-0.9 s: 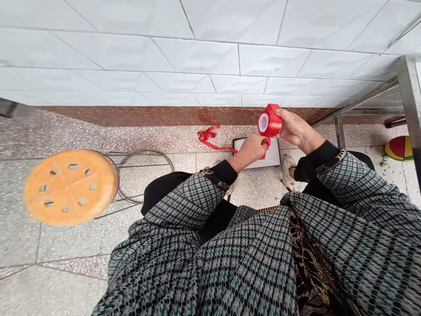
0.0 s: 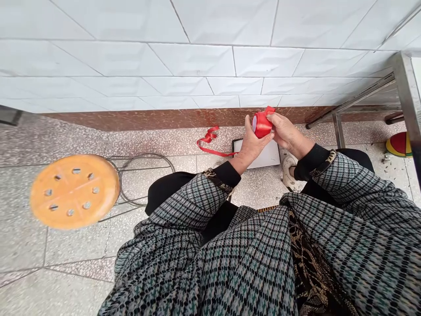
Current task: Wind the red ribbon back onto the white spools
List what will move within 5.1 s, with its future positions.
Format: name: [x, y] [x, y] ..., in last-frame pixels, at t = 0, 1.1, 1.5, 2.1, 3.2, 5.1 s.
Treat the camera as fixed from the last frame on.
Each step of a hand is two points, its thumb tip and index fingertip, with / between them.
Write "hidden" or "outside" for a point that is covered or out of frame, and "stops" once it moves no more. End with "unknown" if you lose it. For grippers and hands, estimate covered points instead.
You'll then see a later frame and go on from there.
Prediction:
red ribbon on white spool: [262, 124] [256, 128] [256, 134] [243, 138] [227, 130] [235, 140]
right hand: [261, 109]/[261, 116] [254, 139]/[256, 130] [255, 147]/[259, 139] [241, 149]/[242, 137] [243, 131]/[247, 130] [237, 129]/[248, 142]

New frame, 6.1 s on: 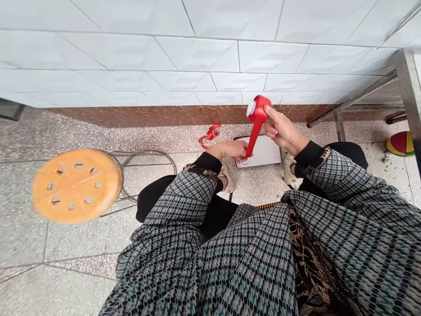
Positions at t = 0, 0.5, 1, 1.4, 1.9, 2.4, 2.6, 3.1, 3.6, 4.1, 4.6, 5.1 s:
red ribbon on white spool: [259, 110] [263, 111] [254, 141] [254, 142] [254, 146] [258, 127] [259, 125] [259, 119] [260, 129] [259, 127] [261, 128] [252, 120]
left hand: [255, 154]/[246, 153] [256, 169]/[249, 170] unknown
right hand: [261, 99]/[263, 114] [265, 100]/[267, 109] [254, 133]/[258, 138] [253, 141]/[257, 146] [250, 142]/[252, 142] [256, 122]/[256, 128] [259, 117]/[258, 124] [256, 114]/[259, 122] [258, 122]/[260, 124] [261, 120]/[259, 124] [261, 117]/[260, 122] [257, 115]/[254, 121]

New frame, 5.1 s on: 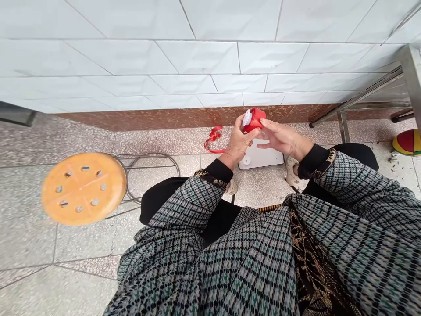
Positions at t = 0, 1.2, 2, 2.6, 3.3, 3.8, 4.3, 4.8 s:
red ribbon on white spool: [253, 120] [263, 127] [264, 121] [258, 119] [283, 135] [292, 140] [291, 129] [286, 136]
left hand: [260, 128]/[251, 114] [267, 143]/[260, 112] [261, 133]/[254, 137] [264, 126]/[256, 114] [275, 147]/[265, 148] [294, 153]/[284, 120] [292, 141]/[276, 116] [292, 149]/[278, 119]
right hand: [257, 116]/[255, 122] [263, 114]/[269, 119] [268, 112]/[268, 114] [259, 113]/[264, 120] [288, 124]/[292, 127] [298, 126]/[303, 133] [297, 118]/[301, 123] [292, 123]/[295, 131]

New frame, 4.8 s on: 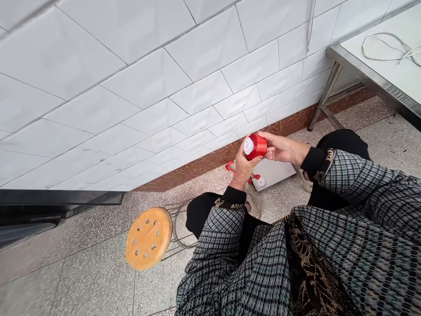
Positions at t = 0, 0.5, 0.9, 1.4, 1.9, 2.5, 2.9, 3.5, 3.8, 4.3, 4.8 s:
red ribbon on white spool: [255, 147] [257, 141] [253, 145] [259, 143] [257, 142] [255, 144] [261, 141] [261, 146] [261, 146] [263, 142] [263, 143]
left hand: [262, 154]/[249, 137] [260, 149]/[250, 134] [259, 151]/[251, 138] [263, 153]/[254, 136] [258, 148]/[253, 139] [258, 148]/[247, 139] [263, 150]/[260, 155] [265, 156]/[266, 160] [265, 156]/[266, 159] [267, 156]/[264, 165] [265, 152]/[253, 145]
right hand: [251, 136]/[257, 141] [257, 131]/[259, 134] [251, 137]/[257, 143] [257, 133]/[261, 136] [256, 136]/[258, 141] [255, 138]/[256, 144] [264, 134]/[264, 136] [262, 134]/[263, 143] [258, 137]/[264, 145] [263, 131]/[266, 137] [261, 131]/[266, 137]

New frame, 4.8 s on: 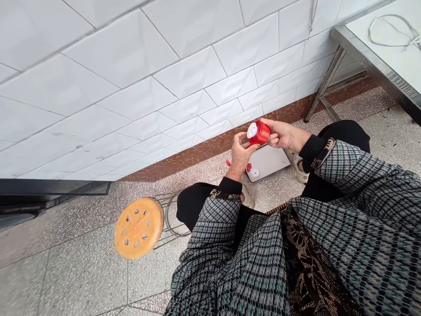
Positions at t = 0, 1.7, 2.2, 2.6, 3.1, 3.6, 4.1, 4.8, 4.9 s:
red ribbon on white spool: [259, 133] [255, 137] [261, 128] [258, 131] [247, 136] [258, 129] [257, 137] stops
left hand: [260, 143]/[248, 134] [259, 148]/[249, 128] [258, 139]/[254, 145] [258, 141]/[247, 136] [256, 142]/[246, 130] [257, 141]/[250, 149] [262, 154]/[249, 126] [262, 154]/[251, 129] [263, 155]/[253, 130]
right hand: [257, 120]/[262, 126] [252, 125]/[256, 130] [262, 117]/[266, 122] [256, 122]/[260, 125] [249, 126]/[253, 133] [258, 119]/[262, 123] [252, 126]/[256, 130] stops

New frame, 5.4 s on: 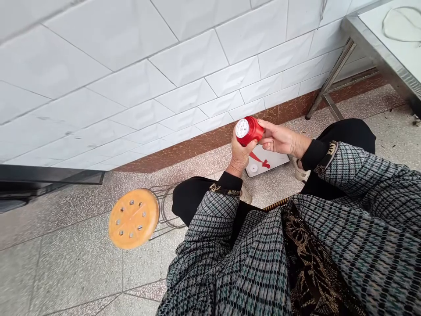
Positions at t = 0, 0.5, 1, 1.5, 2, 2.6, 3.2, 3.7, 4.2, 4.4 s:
red ribbon on white spool: [248, 131] [263, 119] [259, 136] [251, 130] [262, 125] [259, 128] [256, 130] [260, 126] [253, 132] [257, 130]
left hand: [257, 139]/[245, 121] [257, 135]/[252, 137] [261, 154]/[253, 122] [254, 138]/[248, 124] [261, 138]/[258, 142] [261, 141]/[251, 127] [259, 136]/[253, 127] [260, 138]/[251, 136] [259, 142]/[248, 124] [260, 140]/[250, 126]
right hand: [252, 120]/[254, 126] [265, 107]/[266, 109] [257, 124]/[259, 127] [252, 122]/[255, 127] [266, 118]/[267, 118] [260, 120]/[262, 120] [258, 122]/[261, 125] [262, 120]/[264, 119] [255, 123]/[259, 128] [258, 121]/[260, 125]

